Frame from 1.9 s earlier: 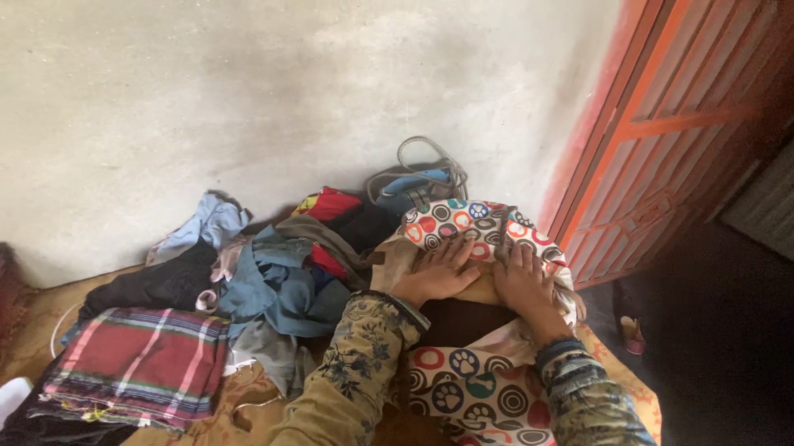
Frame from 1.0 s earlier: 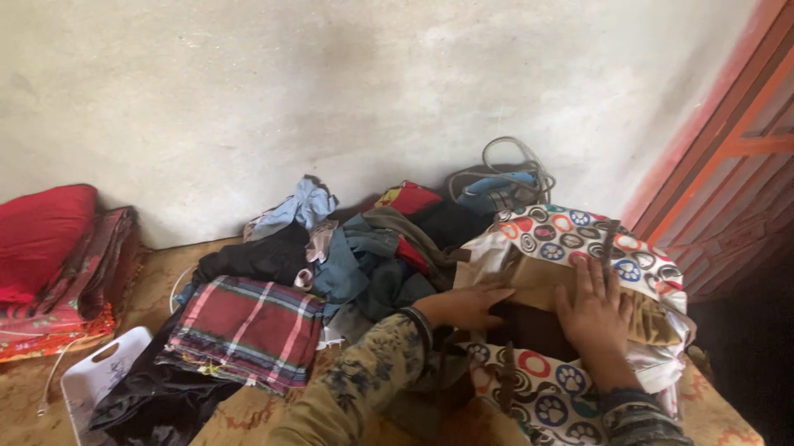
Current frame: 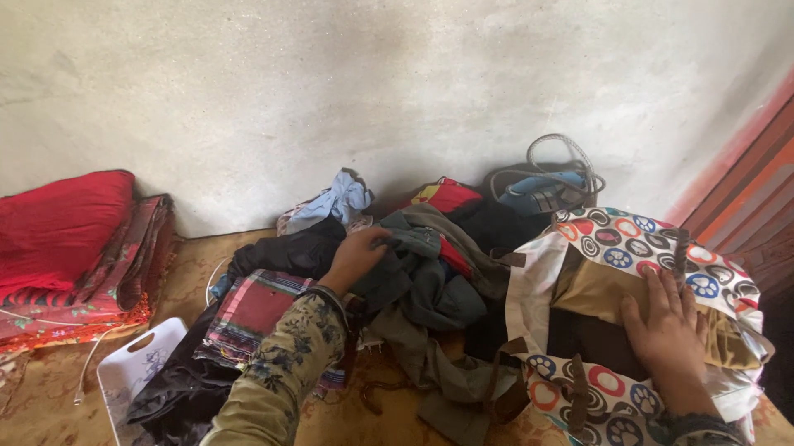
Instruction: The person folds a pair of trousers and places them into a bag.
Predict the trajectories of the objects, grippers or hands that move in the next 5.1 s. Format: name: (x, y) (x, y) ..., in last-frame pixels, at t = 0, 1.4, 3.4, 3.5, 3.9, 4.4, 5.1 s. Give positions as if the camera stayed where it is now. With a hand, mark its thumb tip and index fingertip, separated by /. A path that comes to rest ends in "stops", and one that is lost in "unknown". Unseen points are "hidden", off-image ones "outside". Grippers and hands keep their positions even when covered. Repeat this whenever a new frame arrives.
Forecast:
black trousers: (285, 254) (277, 259) (593, 276) (646, 279) outside outside (639, 288)
teal garment: (416, 270) (380, 279) stops
left hand: (385, 247)/(389, 233) (333, 269)/(316, 243) (548, 221)/(545, 157) (548, 277)/(547, 196) (647, 433)/(650, 295) (550, 212)/(575, 203) (535, 244)/(538, 227)
right hand: (624, 301)/(651, 270) (629, 299)/(654, 267) (699, 182)/(666, 167) outside/(767, 132) unknown

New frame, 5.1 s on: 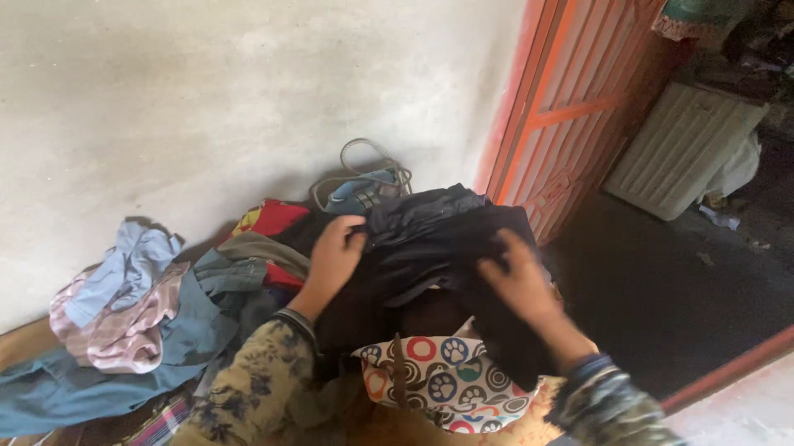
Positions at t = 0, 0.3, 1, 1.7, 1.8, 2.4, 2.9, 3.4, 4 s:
black trousers: (434, 248) (453, 242) (456, 242) (455, 244) (457, 247) (462, 246) (461, 243) (490, 231) (483, 245)
left hand: (360, 234)/(357, 218) (445, 248)/(444, 224) (447, 257)/(445, 233) (430, 253)/(432, 235) (427, 253)/(430, 235) (418, 253)/(420, 236) (419, 256)/(421, 234) (484, 191)/(475, 179) (485, 220)/(479, 216)
right hand: (484, 266)/(503, 232) (448, 300)/(468, 260) (452, 300)/(471, 260) (464, 303)/(472, 265) (462, 304)/(473, 266) (465, 309)/(475, 290) (484, 277)/(485, 271) (494, 170)/(493, 163) (526, 245)/(520, 230)

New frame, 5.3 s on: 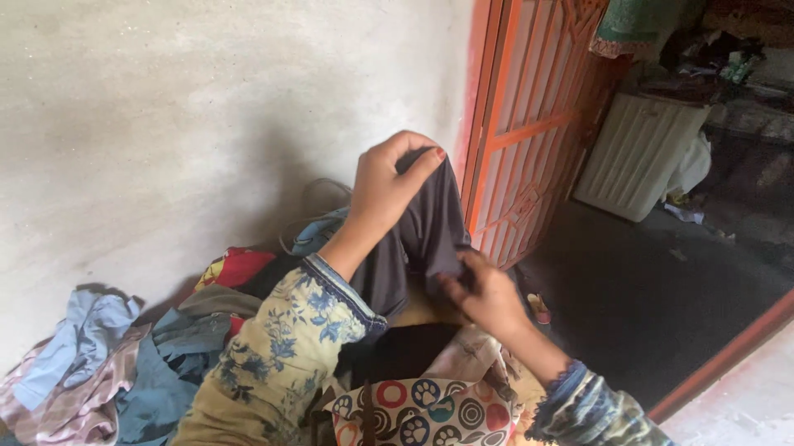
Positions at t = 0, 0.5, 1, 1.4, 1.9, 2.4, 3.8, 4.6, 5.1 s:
black trousers: (416, 235) (431, 240) (434, 246) (435, 273) (435, 259) (453, 255) (449, 310) stops
left hand: (437, 151)/(433, 152) (425, 139)/(423, 140) (426, 144)/(424, 144) (434, 153)/(434, 153) (422, 178)/(423, 170) (383, 201)/(389, 188) (377, 283)/(371, 281) (409, 325)/(384, 330) (402, 294)/(399, 269)
right hand: (444, 283)/(459, 253) (534, 221)/(525, 226) (535, 240)/(524, 228) (509, 250)/(480, 235) (540, 236)/(534, 207) (587, 188)/(593, 176) (618, 212)/(614, 213) (616, 220)/(612, 219) (617, 223)/(613, 223)

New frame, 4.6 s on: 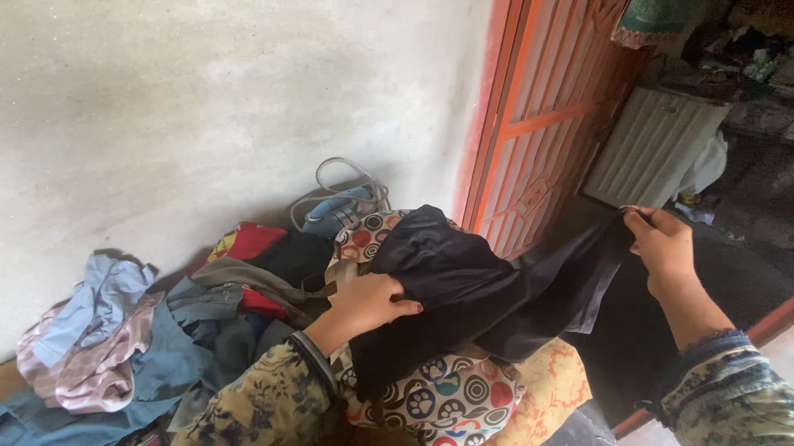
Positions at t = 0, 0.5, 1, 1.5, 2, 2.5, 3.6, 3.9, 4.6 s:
black trousers: (459, 295) (459, 297) (468, 292) (496, 255) (481, 258) (496, 289) (519, 288) (546, 279) (634, 213)
left hand: (417, 307)/(391, 311) (411, 276)/(410, 251) (421, 289)/(428, 255) (391, 169)/(392, 162) (373, 112)/(369, 127) (504, 195)/(507, 205) (503, 257)/(529, 230) (512, 264)/(527, 244) (553, 184)/(512, 173)
right hand: (629, 213)/(625, 212) (630, 216)/(626, 216) (642, 217)/(637, 217) (687, 183)/(682, 185) (655, 161)/(640, 164) (547, 193)/(539, 198) (601, 181)/(592, 168) (663, 135)/(654, 127) outside/(779, 41)

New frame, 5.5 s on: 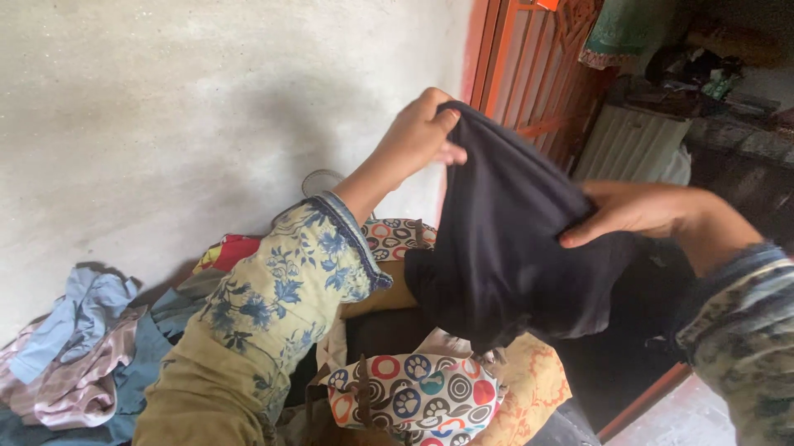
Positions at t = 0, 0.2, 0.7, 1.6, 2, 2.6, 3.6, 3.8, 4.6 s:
black trousers: (515, 242) (497, 240) (477, 127) (480, 179) (416, 87) (402, 307) (424, 317) (431, 317) (421, 313)
left hand: (457, 115)/(455, 118) (449, 109)/(448, 109) outside outside (319, 2)/outside (391, 405)/(391, 392) (430, 310)/(432, 305) (427, 307)/(427, 302) (383, 227)/(385, 221)
right hand: (564, 231)/(543, 203) (552, 236)/(554, 211) (625, 11)/(567, 35) outside outside (522, 357)/(498, 327) (508, 299)/(496, 323) (504, 295)/(491, 313) (522, 320)/(517, 327)

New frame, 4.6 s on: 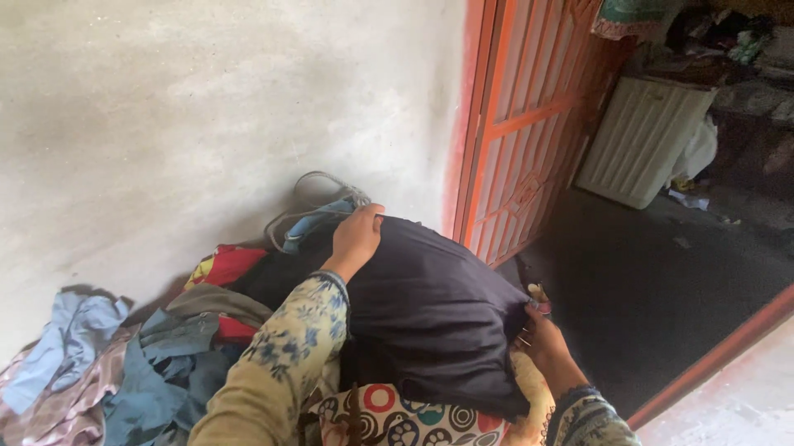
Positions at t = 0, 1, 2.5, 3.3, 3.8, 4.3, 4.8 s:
black trousers: (422, 304) (414, 308) (397, 271) (403, 275) (383, 263) (395, 273) (384, 269)
left hand: (378, 218)/(380, 211) (426, 255)/(428, 233) (429, 298)/(426, 294) (428, 265)/(427, 263) (434, 303)/(442, 285) (390, 283)/(389, 253) (287, 284)/(303, 291)
right hand: (528, 307)/(523, 314) (522, 312)/(536, 294) (480, 405)/(473, 346) (511, 339)/(502, 324) (450, 333)/(445, 304) (463, 341)/(456, 310) (464, 340)/(457, 311)

